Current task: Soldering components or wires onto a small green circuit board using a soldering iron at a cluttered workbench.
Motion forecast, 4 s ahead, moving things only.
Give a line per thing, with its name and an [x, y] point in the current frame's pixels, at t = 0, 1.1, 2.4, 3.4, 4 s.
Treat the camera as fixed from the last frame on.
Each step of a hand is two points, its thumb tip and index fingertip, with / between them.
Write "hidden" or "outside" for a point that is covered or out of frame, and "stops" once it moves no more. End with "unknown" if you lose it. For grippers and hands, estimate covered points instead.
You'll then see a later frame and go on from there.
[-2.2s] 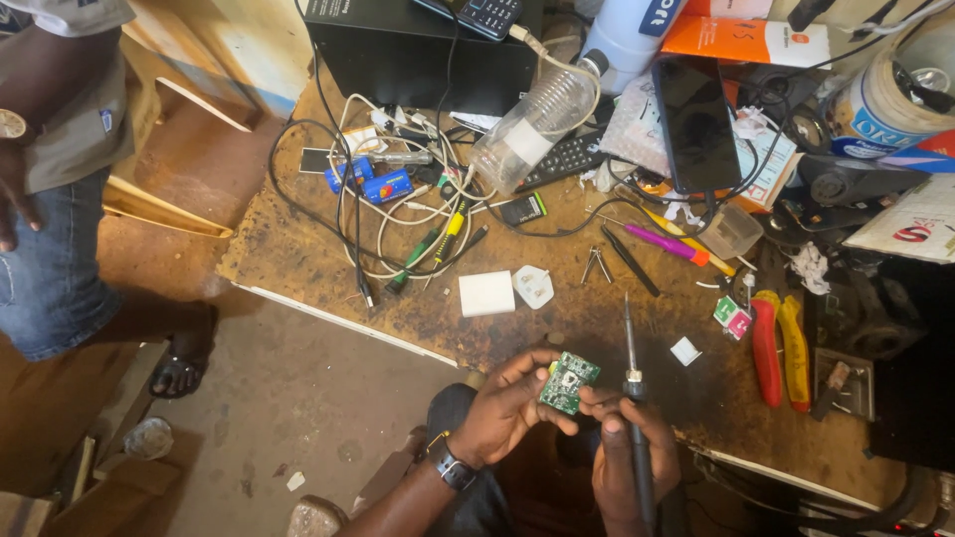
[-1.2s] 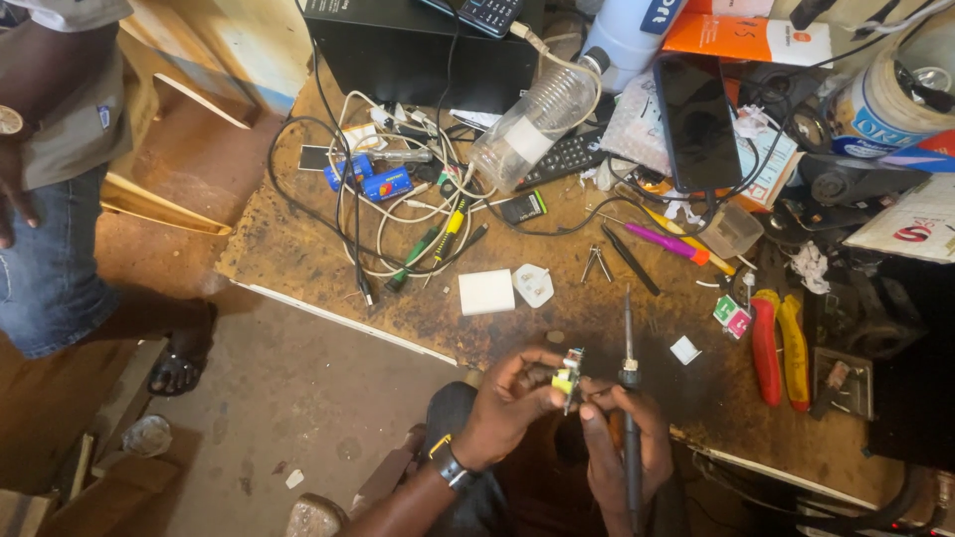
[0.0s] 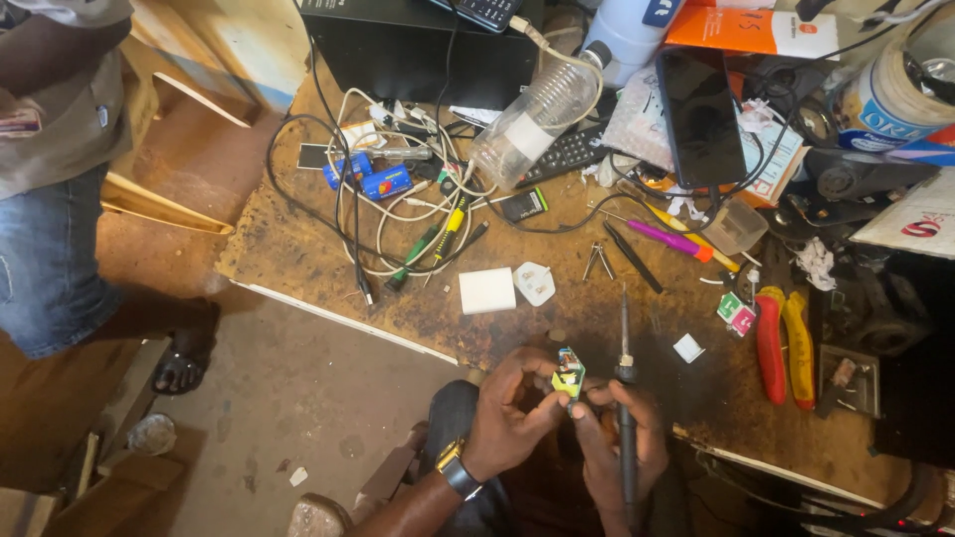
small green circuit board: [569, 373] [568, 395] [568, 387] [585, 394] [587, 394]
black-handled soldering iron: [627, 394] [631, 412] [630, 433] [645, 410] [641, 399]
left hand: [568, 389]/[558, 374] [551, 384]/[563, 374] [549, 384]/[560, 372] [566, 404]/[570, 390] [578, 415]/[557, 351]
right hand: [581, 411]/[613, 390] [592, 435]/[619, 415] [622, 465]/[651, 448] [613, 424]/[646, 403] [612, 417]/[647, 392]

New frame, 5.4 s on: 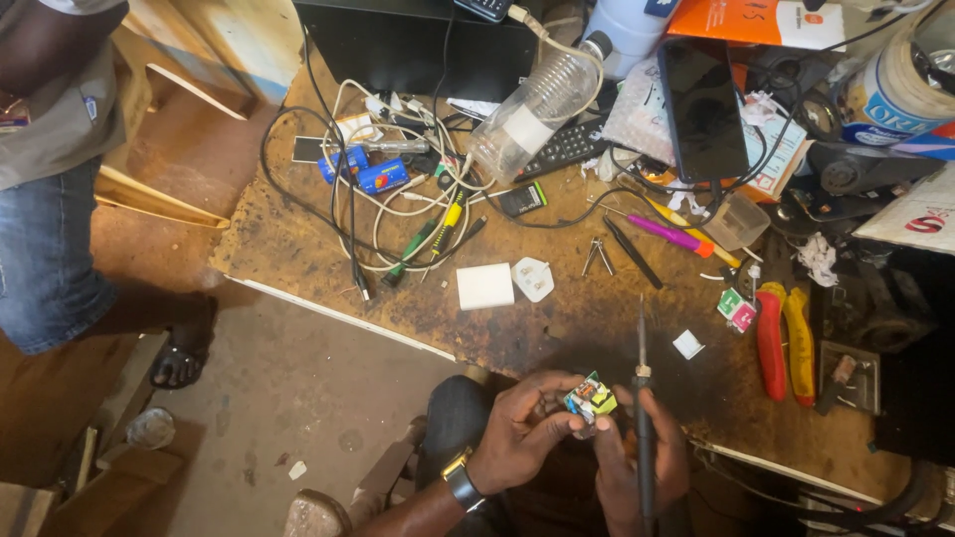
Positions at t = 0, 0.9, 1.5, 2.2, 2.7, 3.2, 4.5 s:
small green circuit board: [589, 400] [586, 393] [596, 390] [577, 382] [574, 377] [578, 374] [577, 382]
black-handled soldering iron: [643, 403] [652, 386] [654, 368] [625, 373] [620, 378] [619, 377] [614, 385]
left hand: [577, 416]/[581, 381] [564, 395]/[574, 362] [581, 406]/[574, 401] [563, 387]/[568, 371] stops
right hand: [603, 416]/[643, 395] [638, 423]/[659, 417] [623, 402]/[654, 380] [603, 405]/[634, 374] [597, 411]/[635, 382] [585, 411]/[632, 381] [585, 420]/[625, 396]

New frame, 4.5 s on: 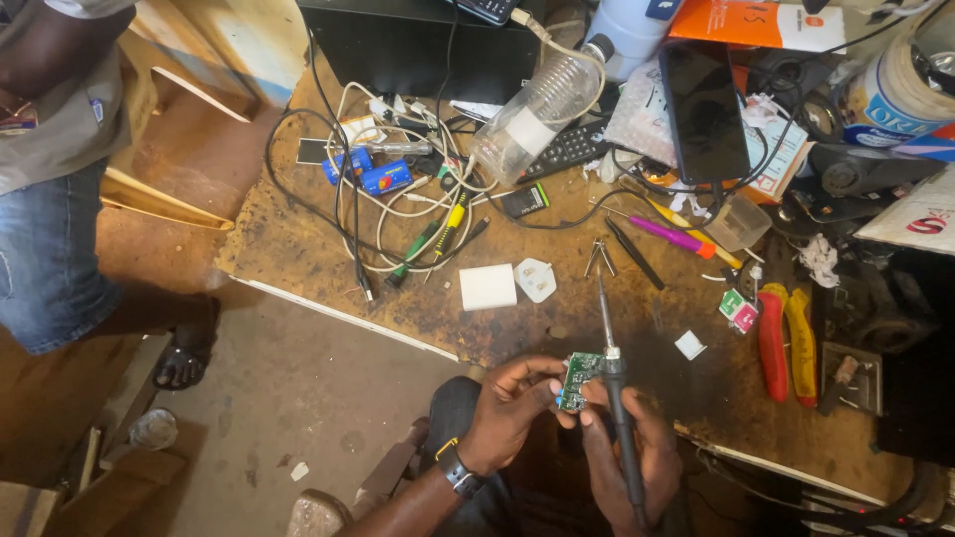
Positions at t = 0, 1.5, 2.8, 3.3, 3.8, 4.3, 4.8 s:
black-handled soldering iron: [615, 385] [614, 379] [629, 373] [631, 370] [622, 382] [612, 388] [612, 383]
left hand: [561, 384]/[567, 367] [559, 379]/[567, 371] [573, 406]/[567, 385] [578, 409]/[570, 393] [570, 399]/[564, 387] [559, 393]/[571, 378] [567, 393]/[564, 379]
right hand: [586, 420]/[626, 396] [586, 407]/[623, 377] [610, 412]/[642, 370] [617, 410]/[643, 370] [592, 427]/[641, 388] [581, 424]/[624, 394] [581, 418]/[622, 387]

